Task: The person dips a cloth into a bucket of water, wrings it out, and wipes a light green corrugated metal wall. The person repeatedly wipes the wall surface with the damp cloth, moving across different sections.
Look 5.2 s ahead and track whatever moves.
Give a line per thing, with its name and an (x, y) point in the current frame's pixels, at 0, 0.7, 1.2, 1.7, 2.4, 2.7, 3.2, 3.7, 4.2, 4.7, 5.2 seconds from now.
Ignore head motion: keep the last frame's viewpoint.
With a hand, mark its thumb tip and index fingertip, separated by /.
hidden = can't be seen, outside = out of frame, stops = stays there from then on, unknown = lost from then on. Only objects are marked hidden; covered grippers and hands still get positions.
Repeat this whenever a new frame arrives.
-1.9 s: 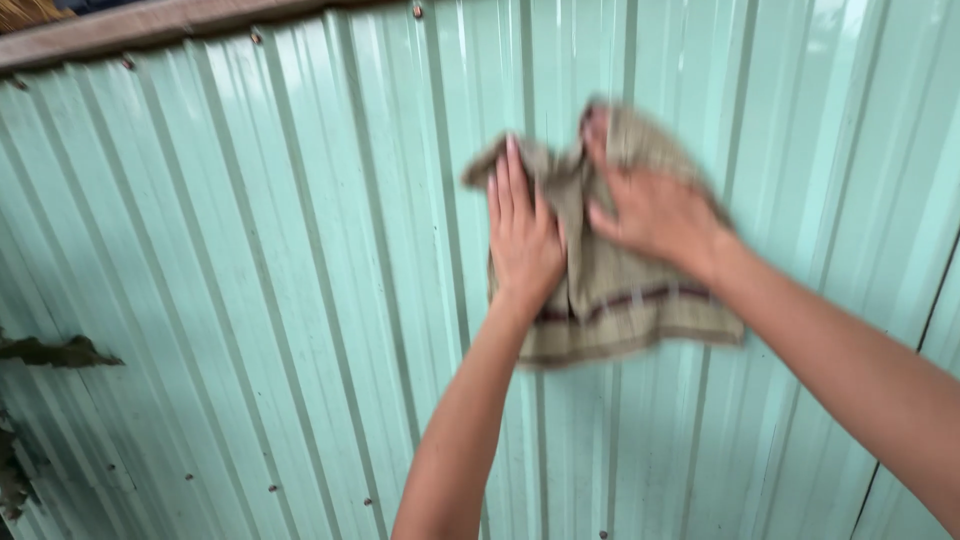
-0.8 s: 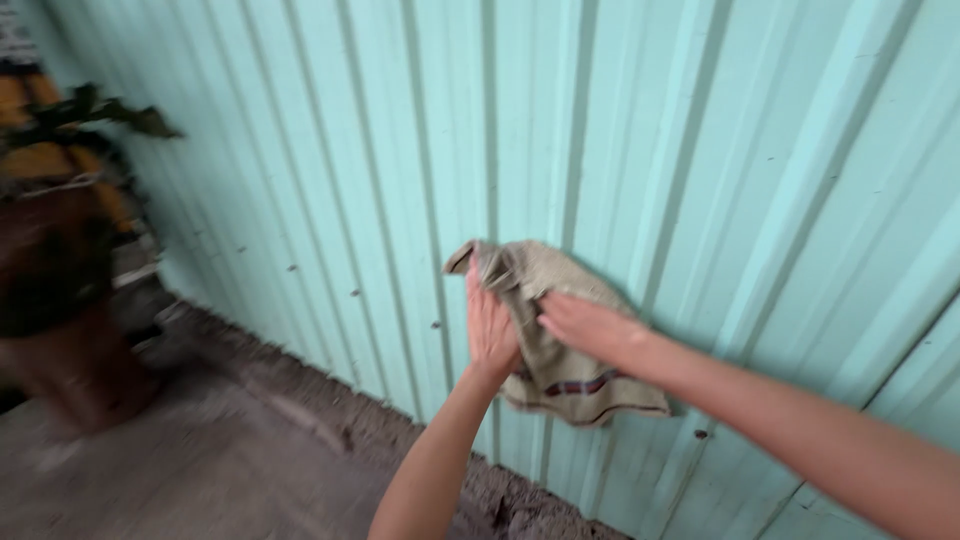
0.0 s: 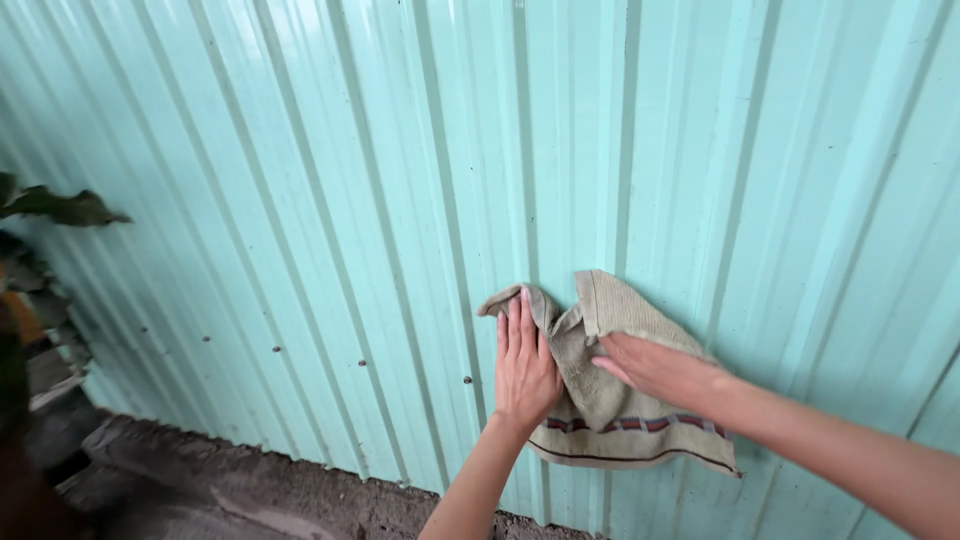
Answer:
beige striped cloth: (603, 382) (605, 352) (629, 276) (575, 211) (551, 146) (552, 276) (542, 178) (526, 280) (494, 103) (513, 386) (522, 270)
left hand: (562, 341)/(540, 296) (586, 305)/(579, 252) (607, 239)/(583, 177) (543, 188)/(520, 131) (528, 75)/(496, 4) (538, 211)/(521, 155) (524, 107)/(514, 36) (515, 217)/(506, 165) (455, 54)/outside (507, 350)/(499, 308) (511, 243)/(500, 205)
right hand: (633, 356)/(595, 342) (615, 321)/(599, 286) (629, 241)/(650, 173) (570, 156)/(584, 75) (548, 83)/outside (547, 227)/(556, 154) (541, 125)/(553, 34) (529, 247)/(538, 179) (492, 99)/(505, 12) (522, 363)/(523, 321) (525, 246)/(523, 194)

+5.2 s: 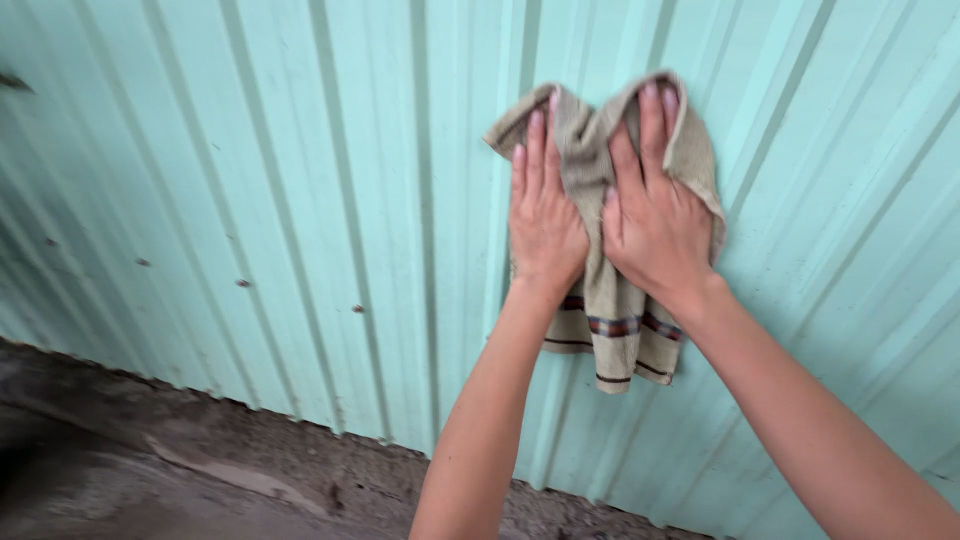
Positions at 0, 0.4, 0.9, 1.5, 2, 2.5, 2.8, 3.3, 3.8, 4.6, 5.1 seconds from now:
beige striped cloth: (603, 233) (593, 371) (644, 301) (594, 376) (587, 320) (568, 441) (564, 418) (576, 380) (583, 419) (574, 424) (567, 465)
left hand: (586, 198)/(575, 147) (586, 340)/(576, 292) (613, 246)/(602, 195) (561, 326)/(546, 286) (568, 302)/(553, 262) (543, 446)/(542, 411) (543, 410)/(552, 388) (474, 383)/(497, 354) (462, 386)/(484, 371) (500, 378)/(515, 366) (548, 484)/(543, 479)
right hand: (612, 203)/(620, 133) (600, 357)/(606, 300) (652, 311)/(669, 248) (606, 364)/(624, 302) (592, 300)/(609, 242) (562, 456)/(564, 382) (581, 408)/(564, 354) (580, 348)/(563, 335) (571, 391)/(560, 384) (553, 409)/(545, 391) (552, 463)/(546, 457)

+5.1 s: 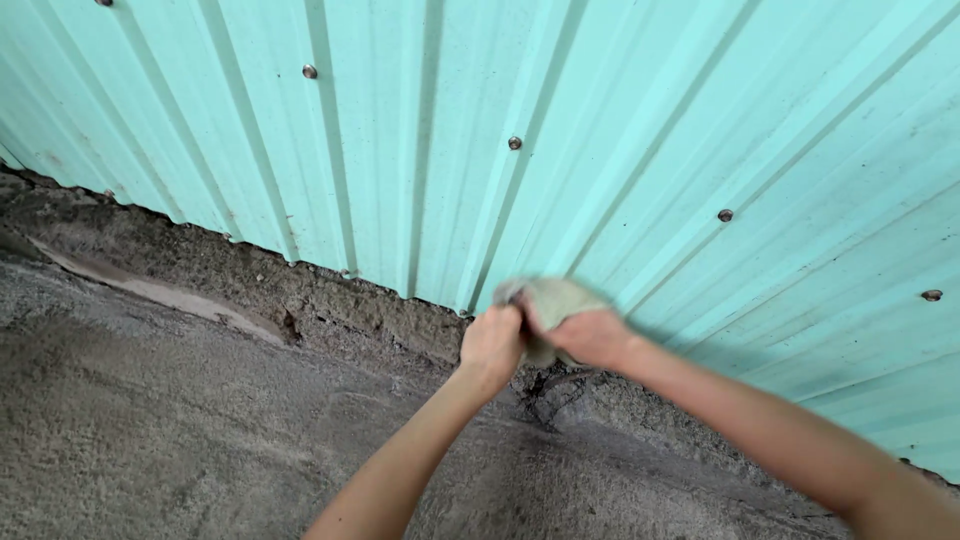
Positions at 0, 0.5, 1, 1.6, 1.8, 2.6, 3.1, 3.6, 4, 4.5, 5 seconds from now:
beige striped cloth: (543, 312) (637, 163) (554, 340) (666, 189) (575, 326) (641, 191) outside (636, 245) (618, 286) (631, 255) (533, 323)
left hand: (519, 329)/(514, 324) (613, 197)/(621, 115) (495, 356)/(514, 344) (533, 215)/(547, 198) (519, 243)/(532, 233) (528, 224)/(548, 201) (573, 132)/(594, 117) (578, 26)/(617, 8) (565, 108)/(590, 96) (575, 114)/(592, 106) (553, 136)/(566, 126)
right hand: (529, 310)/(522, 303) (654, 144)/(647, 111) (555, 343)/(545, 336) (661, 201)/(653, 187) (559, 326)/(568, 324) (652, 191)/(637, 167) outside (628, 231)/(605, 205) (610, 299)/(594, 270) (639, 254)/(619, 241) (537, 328)/(514, 308)

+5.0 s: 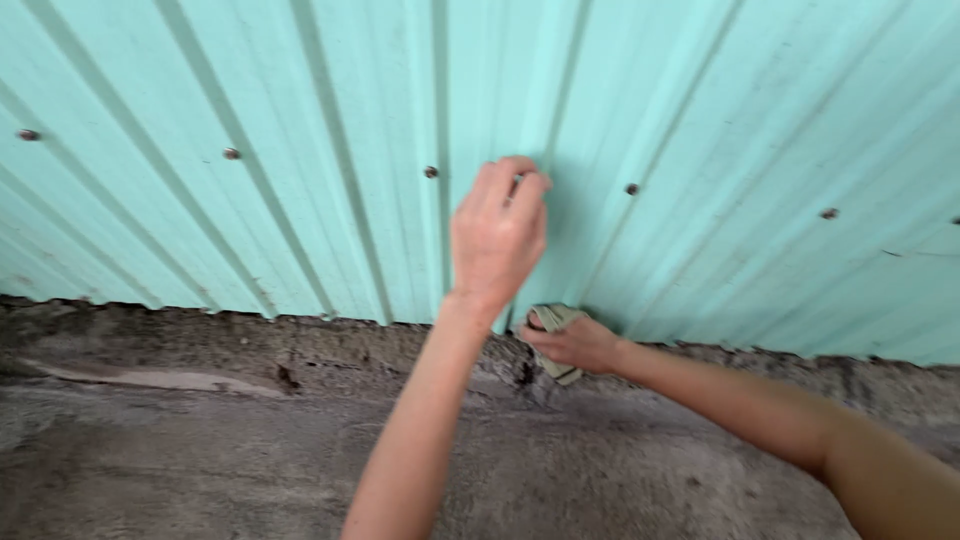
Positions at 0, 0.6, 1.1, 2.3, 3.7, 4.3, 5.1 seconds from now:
beige striped cloth: (555, 337) (567, 309) (727, 182) (677, 209) outside (717, 205) (754, 84)
left hand: (531, 194)/(540, 187) (507, 185)/(524, 175) (546, 158)/(565, 148) (657, 248)/(652, 196) outside (653, 159)/(676, 120) (708, 52)/(739, 4)
right hand: (559, 341)/(534, 329) (571, 305)/(551, 288) (709, 152)/(703, 141) (666, 235)/(663, 203) outside (740, 159)/(727, 127) (802, 44)/(828, 22)

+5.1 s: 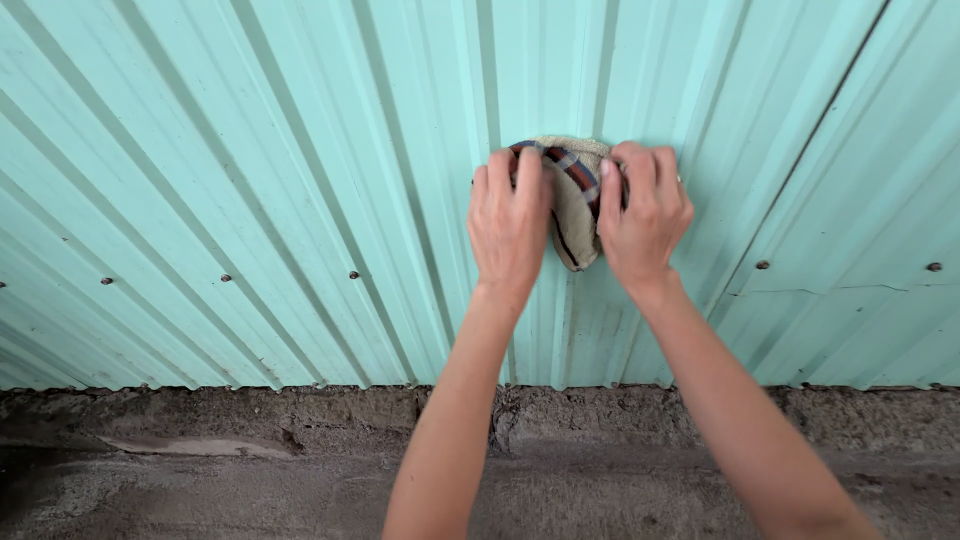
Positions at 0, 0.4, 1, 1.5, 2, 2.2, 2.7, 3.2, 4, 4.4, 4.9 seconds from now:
beige striped cloth: (570, 195) (568, 332) (571, 265) (559, 390) (541, 352) (537, 378) (535, 334) (547, 371) (590, 373) (624, 315) (638, 310)
left hand: (530, 177)/(534, 149) (559, 329)/(558, 308) (570, 279)/(564, 258) (550, 396)/(553, 384) (532, 363)/(527, 349) (523, 387)/(523, 381) (526, 341)/(524, 330) (545, 380)/(540, 364) (585, 377)/(586, 362) (621, 326)/(619, 309) (639, 325)/(640, 305)
right hand: (602, 164)/(610, 150) (579, 336)/(586, 325) (585, 285)/(599, 273) (573, 399)/(571, 390) (546, 354)/(544, 348) (542, 375)/(535, 371) (542, 330)/(537, 324) (559, 381)/(554, 369) (608, 380)/(601, 369) (647, 326)/(645, 317) (661, 323)/(661, 316)

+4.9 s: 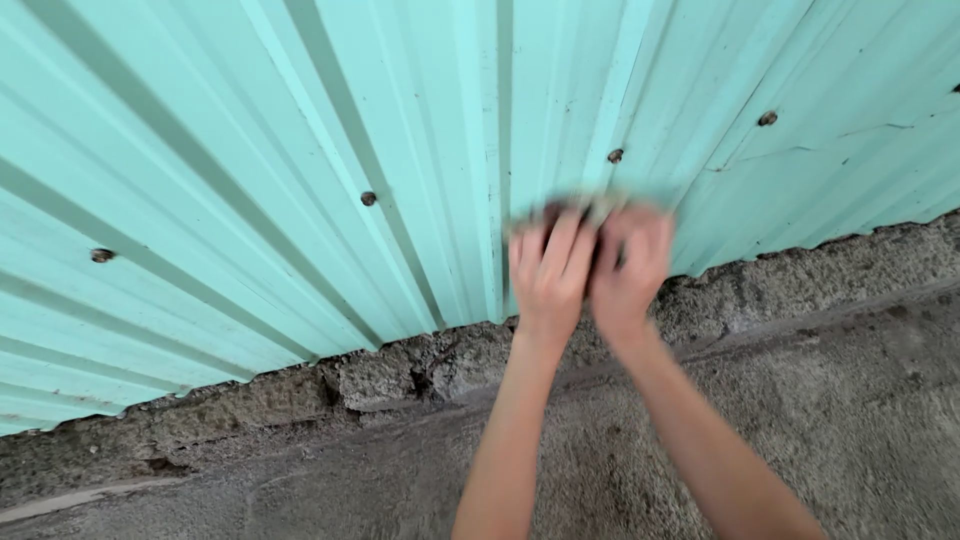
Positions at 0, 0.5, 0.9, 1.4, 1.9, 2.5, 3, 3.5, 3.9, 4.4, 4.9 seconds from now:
beige striped cloth: (582, 222) (555, 315) (581, 213) (571, 298) (578, 303) (594, 270) (632, 273) (651, 274) (782, 57) (696, 174) (838, 18)
left hand: (587, 241)/(585, 217) (557, 325)/(559, 308) (580, 238)/(582, 210) (557, 319)/(558, 298) (581, 323)/(586, 304) (590, 291)/(600, 269) (621, 297)/(628, 279) (648, 294)/(656, 280) (766, 117)/(781, 93) (687, 248)/(710, 182) (801, 135)/(851, 24)
right hand: (611, 231)/(612, 225) (577, 311)/(574, 306) (614, 214)/(619, 207) (589, 290)/(591, 284) (595, 308)/(597, 297) (615, 281)/(617, 272) (648, 277)/(645, 263) (669, 285)/(673, 278) (801, 98)/(834, 57) (725, 197)/(736, 181) (883, 77)/(925, 11)

